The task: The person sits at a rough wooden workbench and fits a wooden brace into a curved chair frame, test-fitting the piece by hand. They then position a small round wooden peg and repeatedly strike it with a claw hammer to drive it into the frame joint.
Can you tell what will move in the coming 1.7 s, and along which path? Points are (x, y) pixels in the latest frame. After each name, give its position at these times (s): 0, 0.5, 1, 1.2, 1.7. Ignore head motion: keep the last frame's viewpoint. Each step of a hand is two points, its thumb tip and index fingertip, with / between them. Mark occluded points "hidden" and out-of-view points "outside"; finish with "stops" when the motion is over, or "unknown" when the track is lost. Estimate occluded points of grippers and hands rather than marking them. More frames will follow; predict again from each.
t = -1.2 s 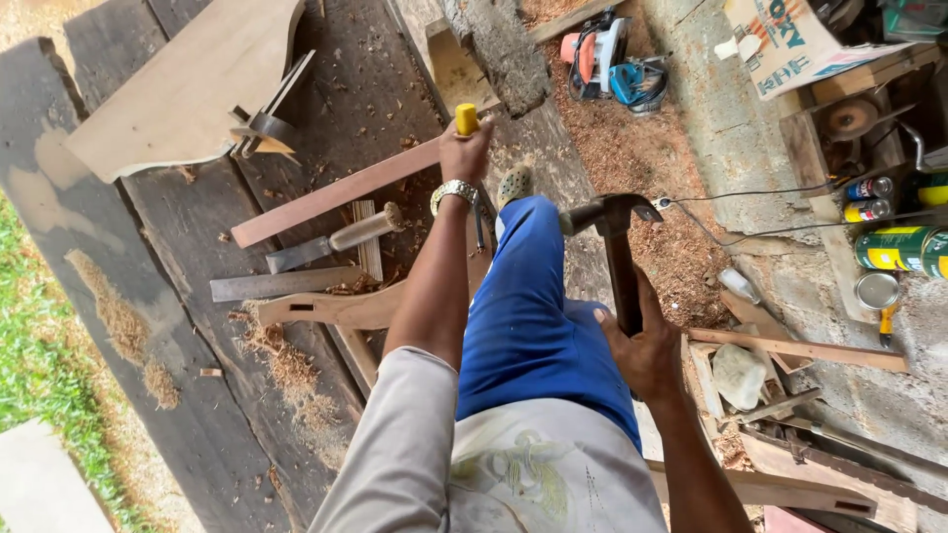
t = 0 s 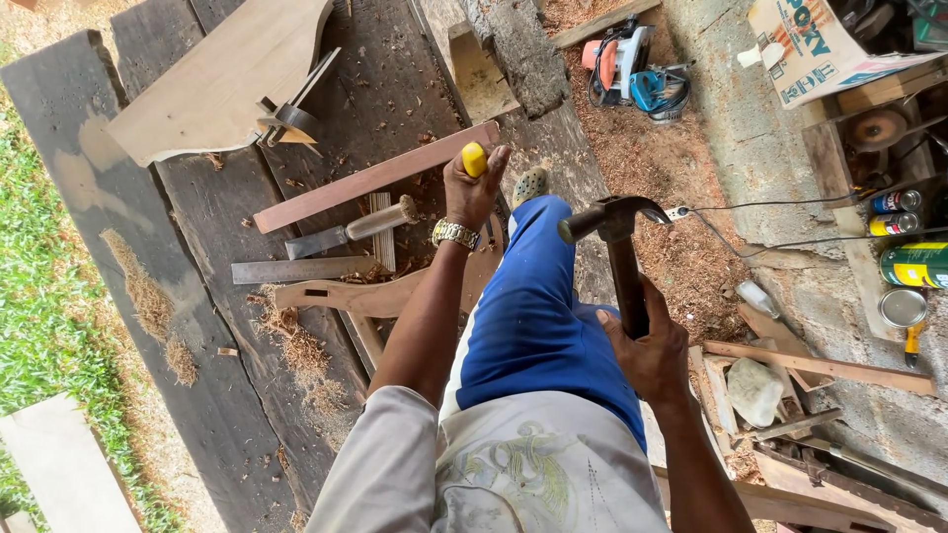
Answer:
claw hammer with dark handle: (622, 258) (616, 245) (717, 120) (817, 216) (558, 164)
yellow-handled chisel: (474, 163) (501, 171) stops
left hand: (505, 151)/(501, 162) (534, 161)/(521, 170) (534, 161)/(520, 173) (534, 161)/(521, 170) (531, 171)/(520, 177)
right hand: (601, 314)/(637, 275) (595, 306)/(633, 261) (668, 231)/(707, 180) (862, 140)/(831, 161) (585, 252)/(596, 178)

